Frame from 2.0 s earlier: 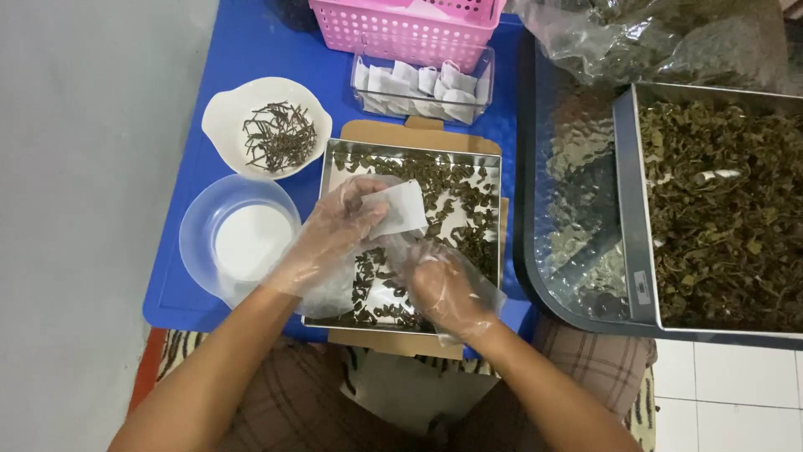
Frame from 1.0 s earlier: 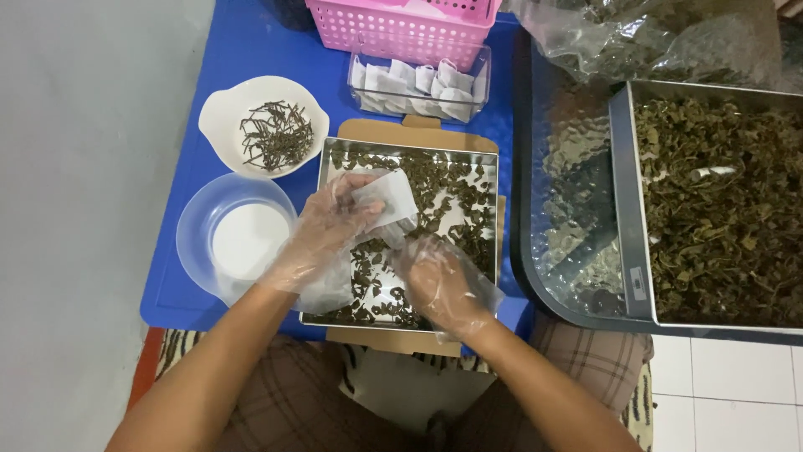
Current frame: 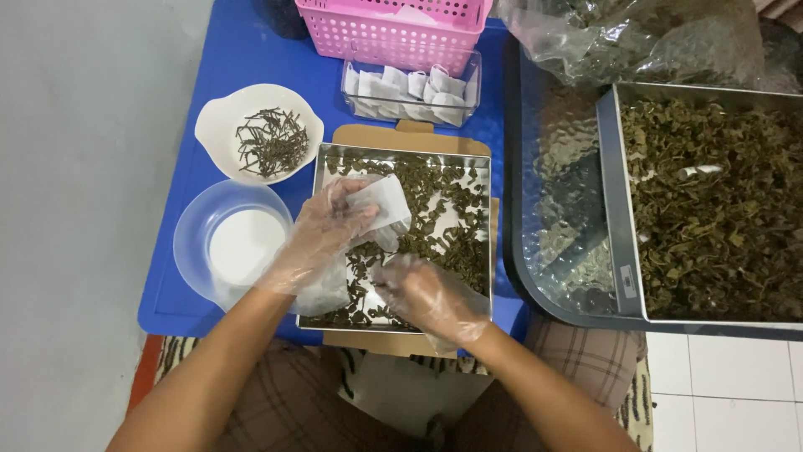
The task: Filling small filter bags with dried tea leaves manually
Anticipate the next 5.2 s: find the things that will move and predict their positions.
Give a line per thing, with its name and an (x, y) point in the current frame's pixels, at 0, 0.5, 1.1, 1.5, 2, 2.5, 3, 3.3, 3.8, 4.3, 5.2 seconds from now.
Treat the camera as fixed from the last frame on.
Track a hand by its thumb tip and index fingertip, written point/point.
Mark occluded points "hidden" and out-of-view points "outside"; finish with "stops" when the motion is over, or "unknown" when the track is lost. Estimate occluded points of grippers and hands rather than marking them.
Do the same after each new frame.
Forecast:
small white filter tea bag: (381, 203) (388, 219) (397, 229) (399, 239) (400, 238) (405, 232) stops
left hand: (389, 209)/(379, 181) (394, 229)/(391, 194) (402, 231)/(407, 210) (385, 242)/(399, 228) (381, 244)/(393, 231) (393, 245)/(399, 226) (404, 243)/(400, 224) (406, 247)/(403, 228) (403, 247)/(400, 229) (410, 239)/(407, 223) (414, 243)/(408, 229)
right hand: (382, 280)/(382, 280) (429, 235)/(440, 214) (434, 236)/(433, 227) (432, 237)/(436, 227) (426, 240)/(433, 238) (413, 253)/(428, 239) (421, 245)/(436, 228) (426, 243)/(436, 226) stops

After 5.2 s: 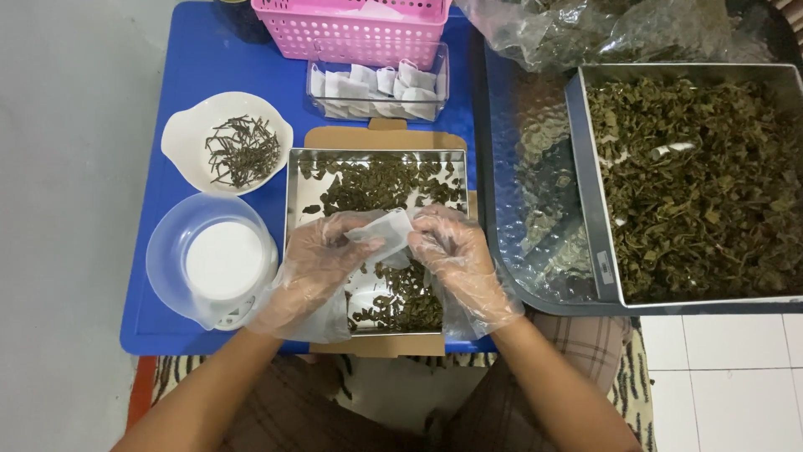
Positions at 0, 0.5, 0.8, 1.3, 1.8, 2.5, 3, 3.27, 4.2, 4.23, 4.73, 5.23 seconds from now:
small white filter tea bag: (383, 235) (381, 236) (384, 241) (386, 242) (380, 235) (385, 241) (390, 257) (386, 267) (383, 242) (383, 242) (382, 241) (326, 192)
left hand: (386, 242)/(380, 228) (381, 244)/(378, 231) (377, 252)/(380, 239) (376, 253)/(380, 237) (393, 254)/(383, 227) (392, 262)/(385, 240) (374, 257)/(383, 243) (377, 254)/(381, 245) (373, 253)/(370, 238) (372, 254)/(369, 240) (384, 255)/(384, 243) (333, 214)/(325, 190)
right hand: (402, 239)/(409, 226) (402, 240)/(404, 225) (403, 245)/(400, 233) (403, 244)/(412, 242) (404, 240)/(414, 235) (393, 242)/(407, 233) (402, 246)/(409, 237) (396, 252)/(398, 251) (402, 243)/(410, 241) (401, 242)/(410, 240) (402, 234)/(405, 236) (421, 229)/(421, 222)

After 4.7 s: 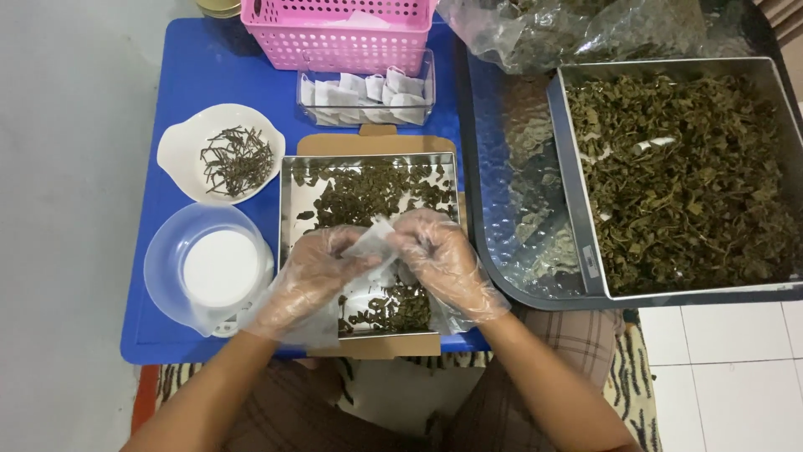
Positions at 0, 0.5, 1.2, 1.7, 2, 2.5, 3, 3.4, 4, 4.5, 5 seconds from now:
small white filter tea bag: (371, 245) (314, 199) (318, 207) (322, 203) (325, 204) (325, 208) (355, 226) (354, 235) (360, 238) stops
left hand: (374, 259)/(373, 247) (322, 219)/(313, 196) (332, 226)/(321, 205) (339, 226)/(327, 205) (333, 227)/(330, 209) (340, 224)/(333, 210) (349, 239)/(347, 225) (352, 248)/(355, 224) (361, 257)/(359, 240) (357, 252)/(356, 239) (363, 255)/(360, 241)
right hand: (391, 237)/(394, 240) (412, 233)/(412, 226) (377, 204)/(392, 191) (425, 221)/(403, 206) (430, 205)/(413, 189) (378, 235)/(383, 238) (388, 219)/(394, 215) (380, 228)/(387, 227) (371, 250)/(379, 239) (373, 251)/(384, 239) (379, 251)/(384, 236)

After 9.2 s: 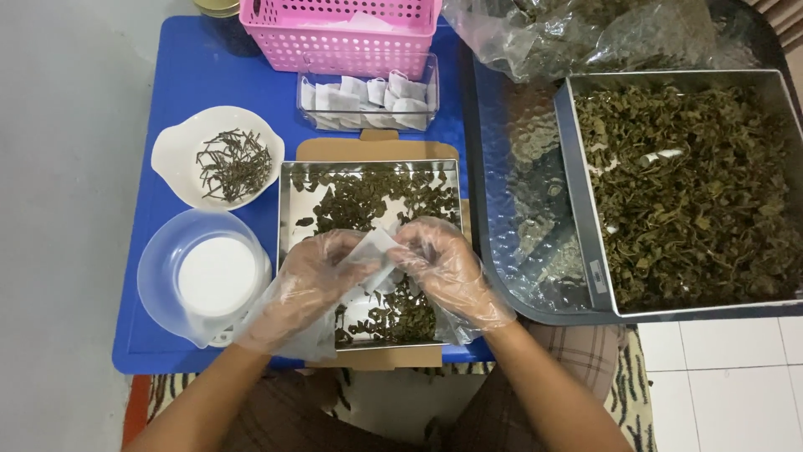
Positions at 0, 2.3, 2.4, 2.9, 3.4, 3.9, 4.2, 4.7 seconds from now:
left hand: (374, 265)/(373, 257) (385, 253)/(376, 249) (387, 255)/(378, 252) (375, 250)/(370, 251) (379, 248)/(363, 257) (380, 247)/(369, 255) (381, 251)/(375, 252) (390, 251)/(382, 249)
right hand: (391, 253)/(396, 246) (383, 256)/(393, 221) (382, 258)/(392, 224) (382, 261)/(392, 233) (391, 256)/(399, 246) (386, 268)/(393, 257) (386, 263)/(394, 254) (388, 254)/(399, 244)

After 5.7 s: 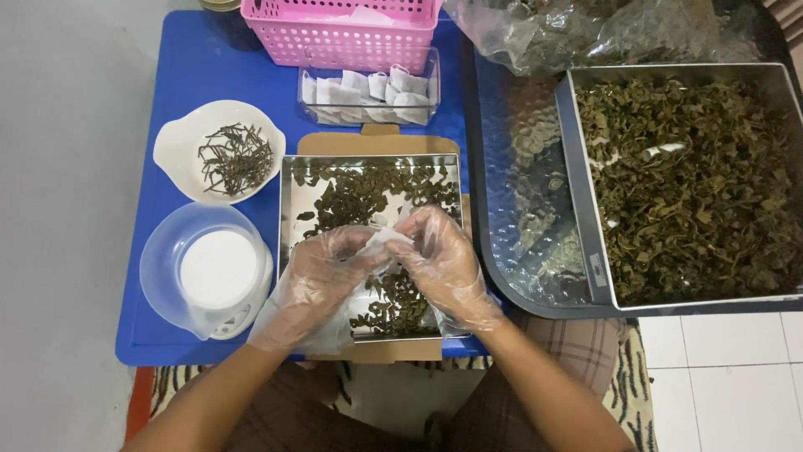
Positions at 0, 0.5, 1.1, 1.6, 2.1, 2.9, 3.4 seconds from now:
small white filter tea bag: (380, 246) (372, 255) (257, 245) (128, 314) stops
left hand: (393, 258)/(387, 247) (375, 256)/(376, 249) (372, 321)/(381, 294) (420, 367)/(410, 321) (439, 316)/(433, 316) (448, 339)/(450, 333) (400, 314)/(418, 306)
right hand: (379, 245)/(396, 233) (388, 251)/(394, 228) (327, 218)/(327, 216) (252, 245)/(253, 260) (252, 328)/(258, 331) (261, 310)/(258, 301) (256, 322)/(233, 320)

